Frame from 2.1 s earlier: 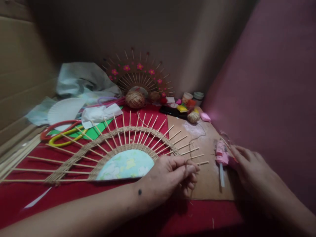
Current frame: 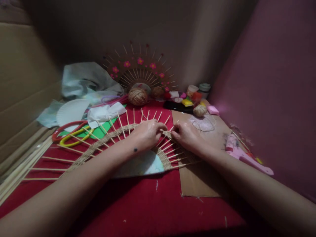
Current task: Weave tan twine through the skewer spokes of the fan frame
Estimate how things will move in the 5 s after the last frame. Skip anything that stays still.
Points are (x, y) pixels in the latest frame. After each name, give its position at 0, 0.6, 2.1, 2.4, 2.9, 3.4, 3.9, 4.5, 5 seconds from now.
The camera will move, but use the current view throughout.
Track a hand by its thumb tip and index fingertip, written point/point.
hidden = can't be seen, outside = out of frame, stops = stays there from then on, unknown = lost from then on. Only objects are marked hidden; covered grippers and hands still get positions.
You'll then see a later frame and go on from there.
left hand: (162, 131)/(167, 131) (168, 134)/(166, 136) (168, 134)/(165, 136) (166, 134)/(165, 135) (165, 133)/(166, 136) (166, 133)/(168, 135) (167, 132)/(167, 135) (165, 131)/(168, 133) (167, 134)/(166, 136)

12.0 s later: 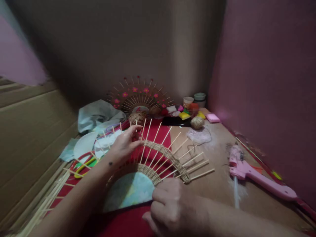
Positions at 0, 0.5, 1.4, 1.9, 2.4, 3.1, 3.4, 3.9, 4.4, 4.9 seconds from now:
fan frame with skewer spokes: (134, 165) (124, 160) (122, 171) (131, 174) stops
strand of tan twine: (190, 152) (190, 152) (172, 143) (170, 144) (167, 145) (164, 143) (165, 142) (166, 144) (165, 145) (175, 149)
left hand: (144, 140)/(144, 129) (131, 133)/(127, 110) (152, 159)/(163, 142) (171, 151)/(177, 124) (172, 152)/(177, 123) (172, 151)/(178, 124) (171, 152)/(177, 123) (169, 153)/(178, 126) (174, 153)/(179, 127) (168, 152)/(178, 125)
right hand: (147, 216)/(158, 218) (178, 143)/(176, 146) (176, 139)/(180, 137) (178, 141)/(183, 138) (178, 141)/(183, 138) (174, 143)/(180, 139) (172, 144)/(180, 142) (173, 148)/(179, 140) (171, 148)/(177, 141) (191, 149)/(187, 144)

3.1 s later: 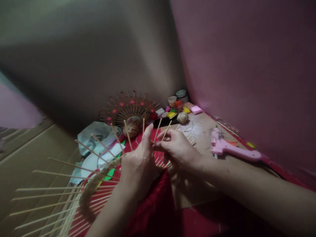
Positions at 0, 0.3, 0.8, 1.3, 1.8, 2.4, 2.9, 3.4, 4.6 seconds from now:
strand of tan twine: (155, 145) (154, 144) (156, 146) (156, 146) (166, 148) (165, 146) (166, 133) (169, 132) (177, 152)
left hand: (155, 150)/(152, 127) (154, 151)/(151, 127) (152, 153)/(152, 129) (155, 152)/(153, 130) (151, 153)/(153, 129) (152, 154)/(153, 129) (151, 156)/(155, 130) (154, 155)/(159, 131) (158, 159)/(161, 149)
right hand: (154, 143)/(160, 139) (151, 145)/(158, 142) (154, 148)/(158, 140) (153, 148)/(157, 141) (170, 145)/(166, 141) (170, 147)/(168, 148) (174, 123)/(171, 127) (177, 127)/(175, 130) (181, 156)/(177, 161)

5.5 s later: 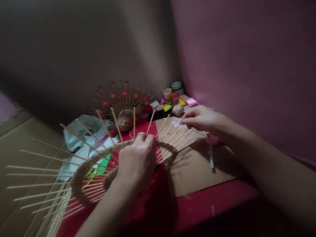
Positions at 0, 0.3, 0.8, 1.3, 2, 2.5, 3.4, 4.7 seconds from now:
fan frame with skewer spokes: (116, 166) (114, 166) (115, 164) (116, 164) (116, 165) (119, 161) (123, 157) (124, 156)
strand of tan twine: (175, 130) (176, 132) (170, 149) (170, 150) (167, 148) (168, 147) (167, 147) (172, 149)
left hand: (153, 143)/(152, 145) (150, 140)/(147, 144) (148, 139)/(146, 142) (150, 141)/(148, 143) (150, 142)/(150, 142) (143, 140)/(148, 132) (158, 139)/(159, 136) (158, 147)/(160, 149)
right hand: (181, 122)/(182, 127) (184, 125)/(184, 127) (177, 154)/(172, 157) (175, 156)/(176, 159) (174, 152)/(166, 148) (174, 152)/(165, 148) (172, 150)/(172, 152) (180, 150)/(178, 154)

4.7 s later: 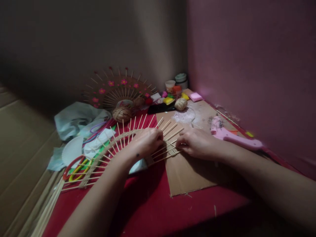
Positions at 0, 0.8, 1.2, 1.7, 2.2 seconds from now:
fan frame with skewer spokes: (121, 149) (119, 149) (116, 149) (111, 149) (107, 148)
strand of tan twine: (173, 144) (176, 143) (180, 135) (178, 134) (172, 137)
left hand: (159, 142)/(160, 144) (158, 149)/(158, 151) (152, 149)/(153, 150) (148, 150)/(148, 152) (145, 142)/(145, 147)
right hand: (182, 146)/(179, 150) (184, 144)/(180, 148) (188, 131)/(186, 135) (185, 132)/(188, 133) (174, 147)/(169, 143)

